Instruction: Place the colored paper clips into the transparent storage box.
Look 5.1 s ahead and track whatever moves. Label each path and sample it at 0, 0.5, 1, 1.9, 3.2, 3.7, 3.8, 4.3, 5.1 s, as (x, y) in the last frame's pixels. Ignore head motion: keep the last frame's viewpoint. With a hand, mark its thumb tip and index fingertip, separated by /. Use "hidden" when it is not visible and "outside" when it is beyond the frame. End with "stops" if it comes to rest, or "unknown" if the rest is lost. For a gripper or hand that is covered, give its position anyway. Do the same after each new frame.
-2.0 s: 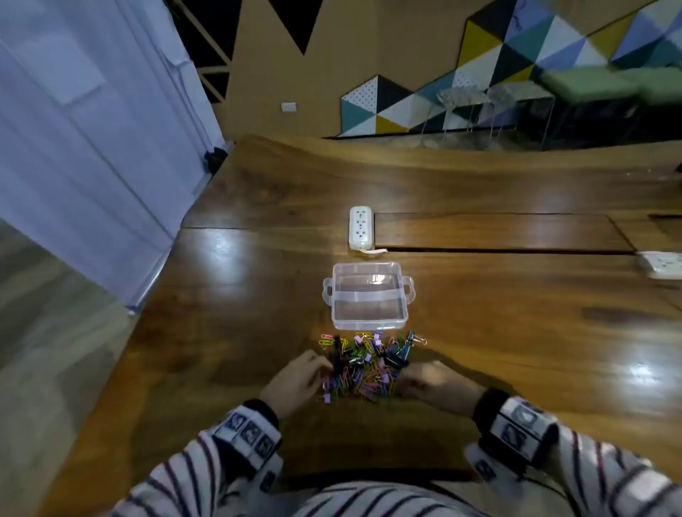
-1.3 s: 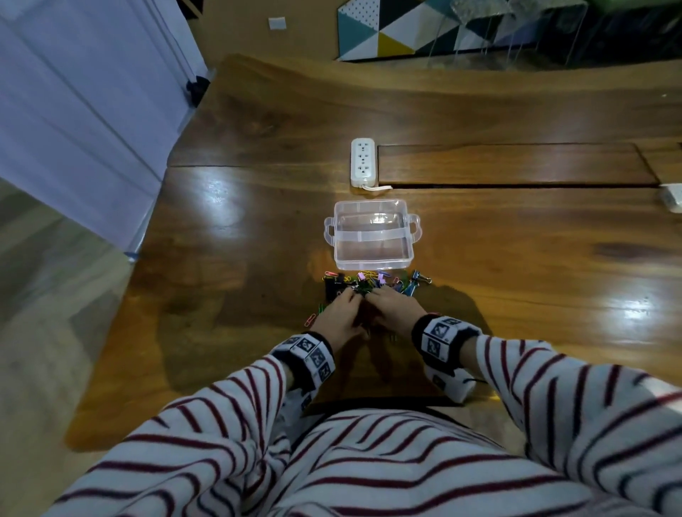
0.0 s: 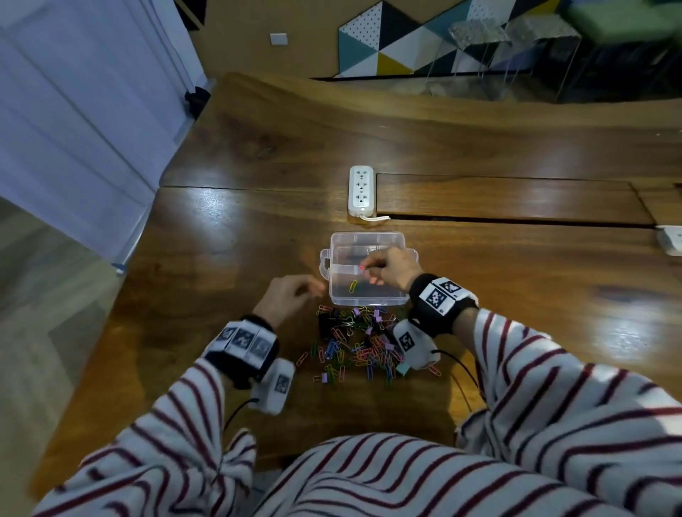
colored paper clips: (360, 350) (343, 350) (365, 356) (365, 356) (365, 356) (365, 356) (365, 356) (365, 356) (362, 330)
left hand: (314, 295)/(323, 286) (333, 366)/(323, 336) (326, 352)/(327, 344) (316, 337)/(321, 334) (303, 359)/(310, 351) (325, 335)/(328, 330) (335, 308)/(336, 304) (337, 275)/(345, 276) (330, 358)/(341, 347)
right hand: (372, 270)/(365, 266) (366, 366)/(353, 342) (371, 328)/(372, 326) (363, 354)/(355, 347) (351, 323)/(340, 320) (361, 355)/(349, 346) (362, 352)/(356, 347) (381, 289)/(378, 284) (371, 367)/(352, 355)

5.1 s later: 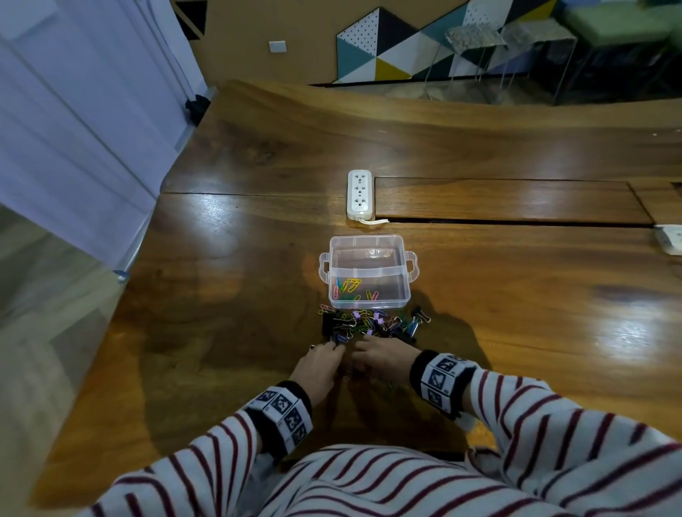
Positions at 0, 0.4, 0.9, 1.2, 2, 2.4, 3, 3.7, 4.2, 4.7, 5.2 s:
colored paper clips: (360, 333) (389, 370) stops
left hand: (330, 361)/(341, 350) (338, 352)/(341, 349) (343, 280)/(345, 275) (344, 271)/(341, 271) (318, 309)/(329, 295) (324, 323)/(325, 316) (316, 325)/(322, 320) (320, 335)/(323, 325) (311, 334)/(314, 325) (317, 341)/(326, 327) (354, 273)/(359, 270)
right hand: (371, 370)/(353, 358) (367, 343)/(362, 341) (380, 274)/(369, 273) (373, 316)/(360, 314) (377, 323)/(374, 312) (380, 334)/(373, 326) (375, 281)/(373, 274) (378, 300)/(374, 303) (368, 337)/(364, 326) (380, 338)/(376, 325) (385, 341)/(373, 336)

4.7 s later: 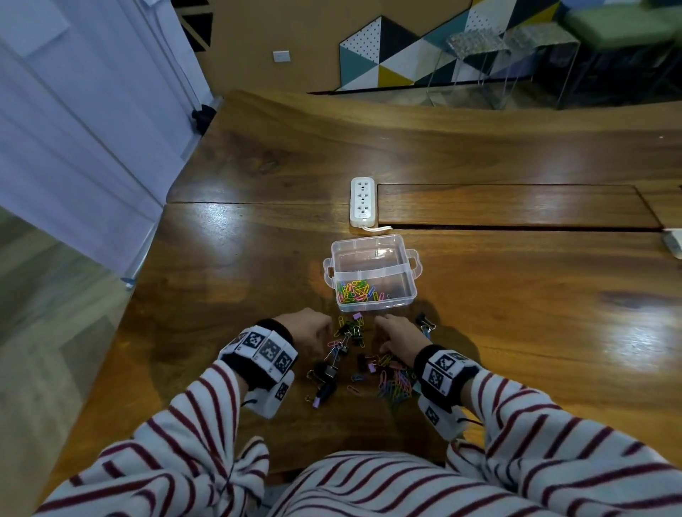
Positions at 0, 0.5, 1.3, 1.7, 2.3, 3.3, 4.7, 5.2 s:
transparent storage box: (373, 273) (373, 273) (363, 288) stops
colored paper clips: (359, 292) (359, 292) (353, 306) stops
left hand: (321, 350)/(330, 335) (357, 281)/(362, 278) (331, 309)/(342, 297) (328, 342)/(345, 319) (331, 355)/(338, 340) (326, 353)/(332, 342) (332, 294)/(343, 291) (304, 366)/(314, 335)
right hand: (384, 346)/(379, 333) (389, 349)/(377, 343) (375, 301)/(369, 297) (377, 329)/(371, 329) (370, 354)/(368, 346) (383, 335)/(379, 337) (389, 300)/(383, 295) (349, 338)/(330, 324)

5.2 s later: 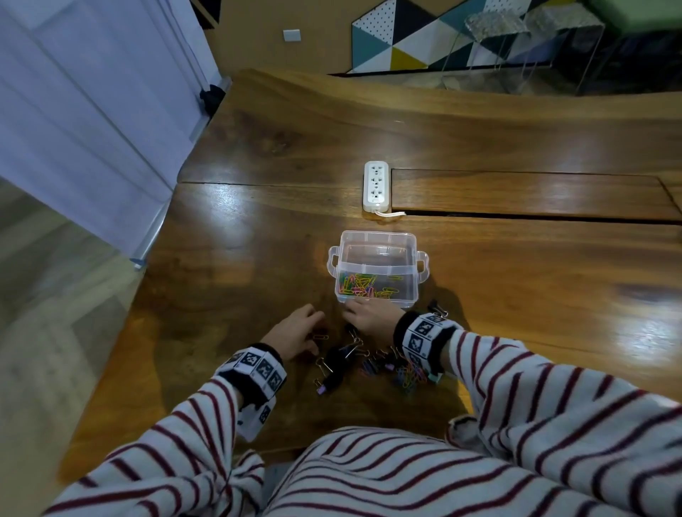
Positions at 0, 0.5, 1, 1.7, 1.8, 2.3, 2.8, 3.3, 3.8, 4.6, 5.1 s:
large black binder clip: hidden hidden hidden (323, 347) (314, 337) stops
left hand: (315, 348)/(325, 319) (318, 347)/(321, 341) (353, 280)/(355, 274) (334, 351)/(335, 336) (323, 340)/(323, 329) (339, 361)/(343, 337) (341, 350)/(347, 344) (357, 374)/(372, 359) (363, 370)/(370, 359) (369, 292)/(374, 291) (394, 333)/(412, 320)
right hand: (361, 323)/(342, 308) (376, 334)/(369, 325) (393, 296)/(377, 282) (416, 372)/(394, 361) (412, 365)/(398, 358) (411, 336)/(407, 332) (413, 297)/(404, 297) (414, 331)/(406, 324) (411, 359)/(400, 342) (422, 312)/(421, 310) (415, 300)/(406, 298)

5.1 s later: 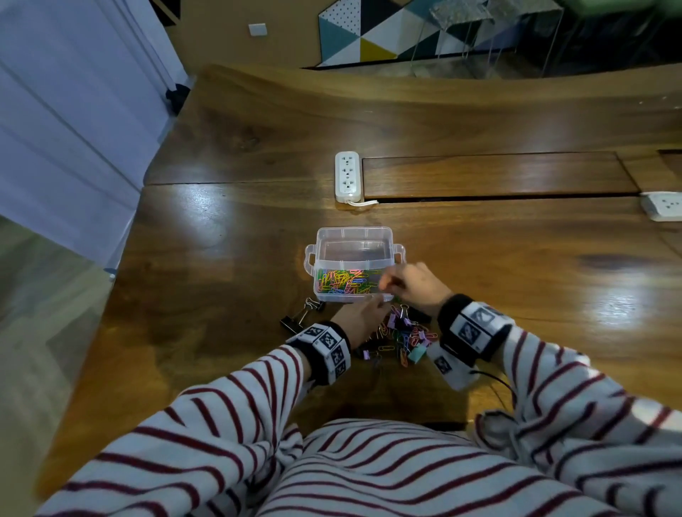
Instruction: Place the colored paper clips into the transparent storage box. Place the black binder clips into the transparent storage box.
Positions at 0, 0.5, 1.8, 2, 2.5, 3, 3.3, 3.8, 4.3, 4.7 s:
mint green binder clip: (417, 353) (417, 353) (417, 353) (417, 353) (417, 353) (417, 353) (433, 340) (455, 323) (447, 332) (443, 333)
left hand: (372, 320)/(389, 305) (364, 334)/(371, 316) (357, 302)/(358, 296) (330, 278)/(331, 272) (334, 283)/(342, 279) (397, 338)/(405, 327) (405, 349)/(410, 322) (390, 324)/(394, 319) (386, 337)/(389, 330) (388, 330)/(391, 325)
right hand: (389, 285)/(380, 284) (409, 353)/(383, 327) (424, 332)/(432, 319) (415, 335)/(421, 317) (431, 321)/(427, 315) (424, 330)/(426, 315) (430, 326)/(429, 319) (454, 308)/(448, 307) (451, 315)/(443, 309) (427, 337)/(416, 327)

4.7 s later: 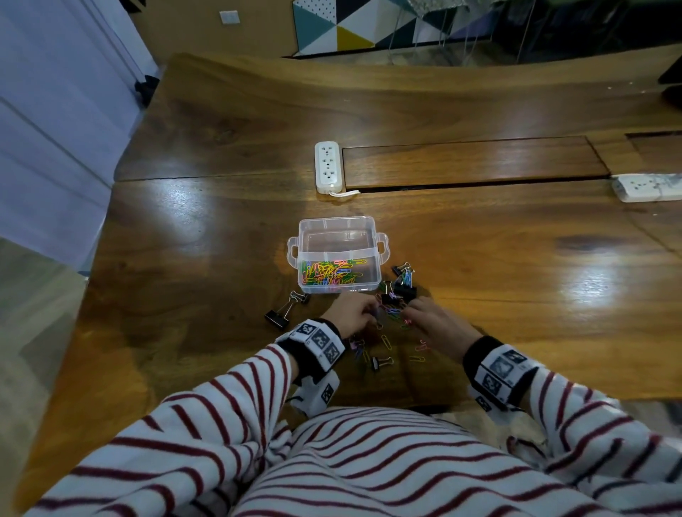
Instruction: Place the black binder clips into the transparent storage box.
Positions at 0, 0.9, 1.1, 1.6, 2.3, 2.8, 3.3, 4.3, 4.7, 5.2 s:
left hand: (374, 318)/(376, 313) (371, 306)/(371, 306) (341, 280)/(341, 283) (343, 290)/(352, 291) (382, 340)/(389, 326) (354, 361)/(368, 346) (353, 357)/(365, 345) (317, 267)/(316, 263) (343, 329)/(344, 324) (346, 353)/(355, 334)
right hand: (412, 323)/(401, 314) (428, 318)/(422, 315) (414, 305)/(407, 303) (372, 266)/(359, 261) (417, 350)/(411, 321) (420, 346)/(412, 324) (419, 343)/(406, 326) (371, 258)/(360, 252) (394, 307)/(391, 296) (391, 312)/(392, 303)

